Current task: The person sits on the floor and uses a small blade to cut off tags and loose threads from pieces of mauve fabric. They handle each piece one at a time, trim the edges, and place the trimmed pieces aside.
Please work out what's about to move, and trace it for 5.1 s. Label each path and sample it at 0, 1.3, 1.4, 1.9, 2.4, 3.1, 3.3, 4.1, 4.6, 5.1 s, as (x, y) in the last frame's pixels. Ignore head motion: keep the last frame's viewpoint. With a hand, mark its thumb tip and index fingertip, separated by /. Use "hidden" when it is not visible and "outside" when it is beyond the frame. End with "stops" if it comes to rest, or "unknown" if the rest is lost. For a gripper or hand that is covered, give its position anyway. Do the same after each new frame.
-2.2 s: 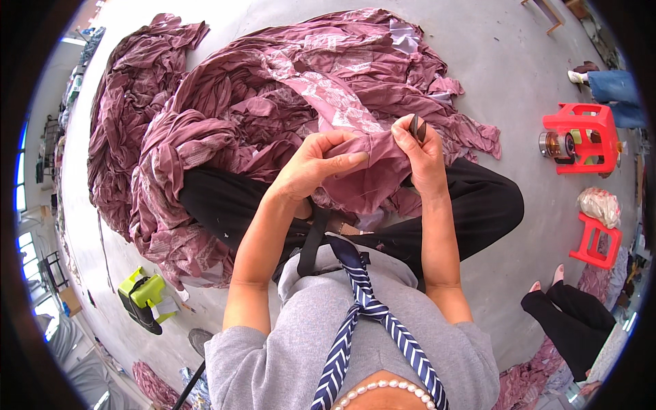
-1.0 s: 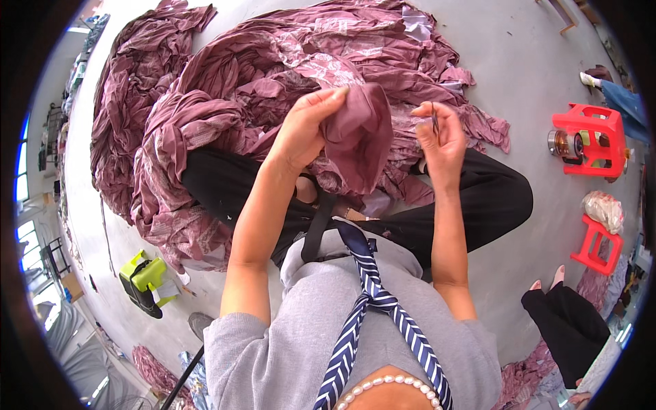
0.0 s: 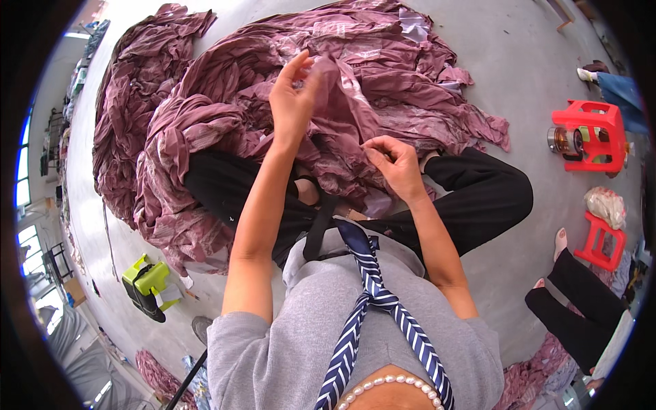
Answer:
small thread snips: (390, 157) (453, 125) (449, 128) (451, 133) (432, 112) (413, 130) (408, 129) (428, 118) (421, 135) (398, 133)
mauve patterned fabric piece: (343, 108) (360, 98) (359, 99) (350, 98) (351, 102) (350, 93) (348, 88) (346, 86) (347, 89) (349, 91)
left hand: (320, 72)/(317, 58) (393, 139)/(384, 145) (400, 152)/(385, 155) (396, 145)/(405, 120) (386, 127)/(396, 130) (376, 120)/(384, 118) (375, 119)/(383, 118) (361, 116)/(370, 115) (360, 118)/(367, 118) (366, 124)/(374, 122)
right hand: (365, 154)/(365, 149) (434, 113)/(429, 114) (430, 114)/(427, 117) (423, 123)/(424, 123) (419, 110)/(422, 97) (407, 131)/(417, 126) (406, 131)/(412, 128) (409, 126)/(419, 111) (410, 135)/(418, 127) (396, 138)/(408, 132)

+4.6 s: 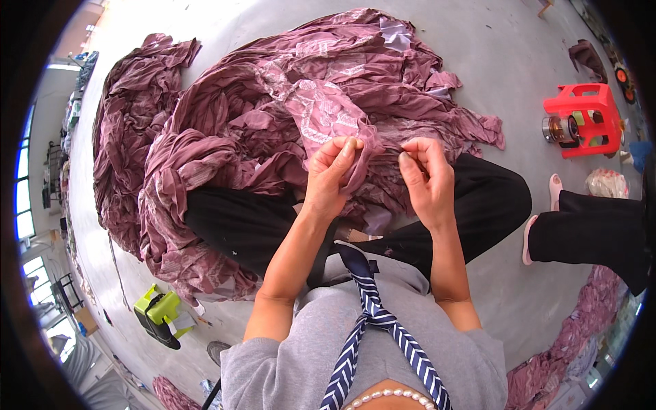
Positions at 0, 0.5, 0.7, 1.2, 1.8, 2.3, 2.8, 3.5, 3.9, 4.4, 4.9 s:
small thread snips: (408, 156) (385, 156) (397, 160) (389, 161) (405, 138) (446, 143) (419, 141) (387, 169) (396, 171) (384, 171) (389, 154)
mauve patterned fabric piece: (330, 117) (332, 119) (332, 119) (332, 119) (333, 121) (333, 125) (330, 130) (326, 128) (329, 130) (326, 128) (326, 125)
left hand: (346, 144)/(353, 143) (352, 150)/(360, 147) (344, 149)/(352, 147) (349, 149)/(359, 149) (347, 155)/(355, 152) (370, 171)/(370, 156) (389, 174)/(393, 171) (361, 152)/(381, 161) (365, 153)/(383, 169) (366, 152)/(383, 164) (360, 148)/(381, 152)
right hand: (396, 157)/(405, 147) (384, 162)/(395, 154) (392, 165)/(404, 158) (381, 169)/(391, 154) (406, 138)/(391, 126) (418, 134)/(420, 145) (390, 139)/(399, 146) (382, 174)/(387, 172) (394, 173)/(400, 170) (390, 174)/(401, 165) (388, 158)/(395, 153)

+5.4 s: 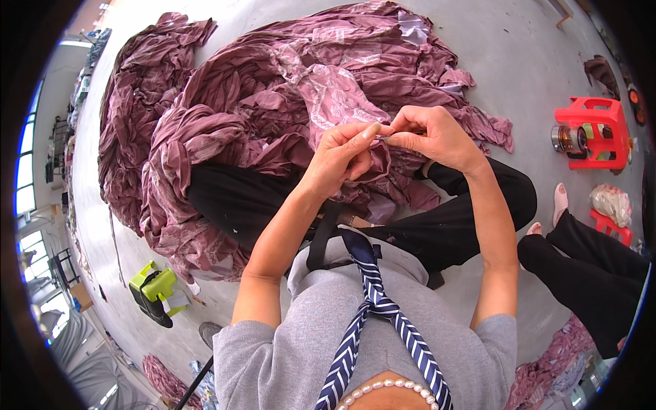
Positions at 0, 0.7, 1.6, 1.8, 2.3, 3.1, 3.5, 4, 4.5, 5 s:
small thread snips: (387, 136) (405, 130) (394, 156) (424, 180) (374, 177) (316, 175) (323, 176) (336, 179) (335, 139) (302, 169)
mauve patterned fabric piece: (338, 102) (341, 105) (341, 116) (344, 122) (336, 125) (226, 188) (243, 205) (254, 182) (266, 167) (270, 162)
left hand: (369, 129)/(389, 132) (360, 122)/(382, 126) (376, 164)/(382, 153) (357, 156)/(370, 145) (344, 167)/(358, 169) (165, 320)/(158, 282) (146, 303)/(139, 288) (262, 230)/(260, 206) (262, 213)/(269, 190) (263, 198)/(269, 175)
right hand: (390, 140)/(395, 136) (407, 135)/(412, 133) (374, 175)/(375, 177) (398, 193)/(404, 199) (381, 183)/(376, 179) (313, 142)/(298, 157) (302, 144)/(287, 150) (322, 130)/(315, 141) (313, 148)/(314, 135) (303, 176)/(306, 158)

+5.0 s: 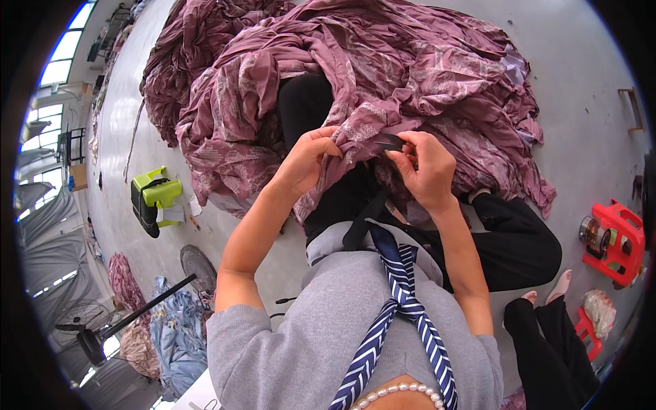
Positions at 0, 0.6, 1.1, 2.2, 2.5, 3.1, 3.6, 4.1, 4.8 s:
small thread snips: (394, 143) (375, 150) (421, 145) (437, 99) (391, 134) (407, 153) (423, 174) (405, 169) (396, 175)
mauve patterned fabric piece: (361, 121) (362, 122) (337, 113) (333, 125) (330, 137) (366, 135) (380, 133) (376, 131) (364, 127)
left hand: (337, 152)/(353, 133) (343, 152)/(358, 135) (258, 153)/(266, 133) (291, 116)/(303, 106) (289, 142)/(299, 132) (367, 127)/(371, 139) (376, 169)/(379, 150) (374, 167)/(375, 148) (366, 179)/(378, 144)
right hand: (390, 151)/(403, 135) (372, 156)/(386, 141) (401, 140)/(401, 142) (413, 93)/(409, 102) (375, 128)/(373, 141) (385, 174)/(387, 168) (416, 179)/(429, 168) (399, 173)/(408, 166) (391, 183)/(406, 170)

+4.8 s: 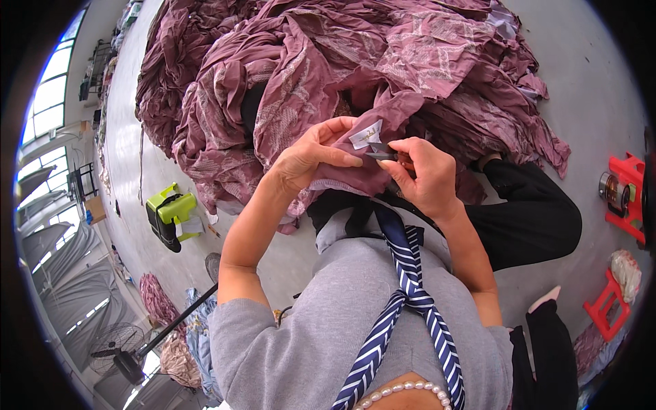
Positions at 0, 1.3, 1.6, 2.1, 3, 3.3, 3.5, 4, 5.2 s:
small thread snips: (385, 155) (416, 167) (390, 170) (421, 163) (439, 95) (442, 79) hidden hidden (393, 104)
mauve patterned fabric piece: (343, 111) (361, 108) (366, 108) (366, 105) (392, 88) (296, 126) (271, 135) (280, 131) (290, 105)
left hand: (353, 164)/(363, 125) (401, 137)/(408, 142) (394, 137)/(398, 131) (394, 140)/(405, 135) (355, 178)/(363, 175) (134, 230)/(143, 219) (178, 160)/(172, 144) (300, 112)/(280, 94) (347, 104)/(362, 101)
right hand: (382, 164)/(395, 147) (409, 162)/(415, 151) (399, 172)/(397, 153) (417, 165)/(417, 146) (471, 72)/(456, 76) (411, 70)/(415, 65) (308, 170)/(303, 129) (309, 184)/(287, 168) (390, 112)/(403, 93)

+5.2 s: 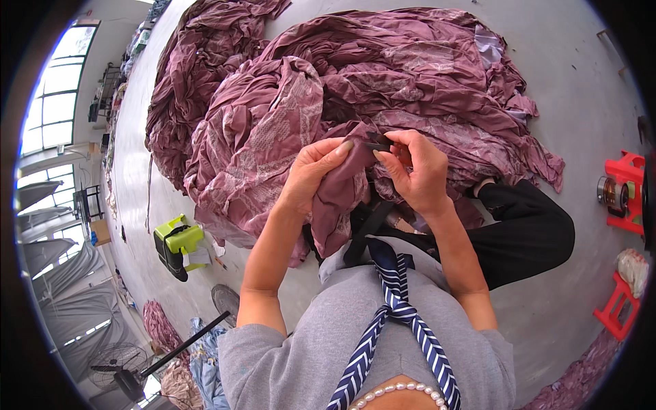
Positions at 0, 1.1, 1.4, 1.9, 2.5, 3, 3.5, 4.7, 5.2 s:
small thread snips: (381, 145) (403, 139) (381, 146) (406, 142) (407, 137) (408, 133) (378, 164) (457, 123) (461, 127)
mauve patterned fabric piece: (292, 149) (291, 147) (291, 146) (291, 148) (289, 147) (288, 148) (288, 161) (230, 198) (235, 134)
left hand: (342, 147)/(355, 143) (342, 161)/(353, 153) (345, 164)/(357, 158) (346, 167)/(355, 160) (349, 168)/(355, 158) (345, 162)/(348, 155) (351, 151)/(360, 153) (197, 239)/(194, 237) (245, 175)/(228, 161)
right hand: (379, 152)/(390, 134) (403, 141)/(405, 137) (383, 154)/(388, 146) (401, 146)/(401, 135) (401, 148)/(408, 145) (395, 142)/(404, 138) (370, 165)/(381, 154) (445, 115)/(446, 118) (451, 117)/(452, 127)

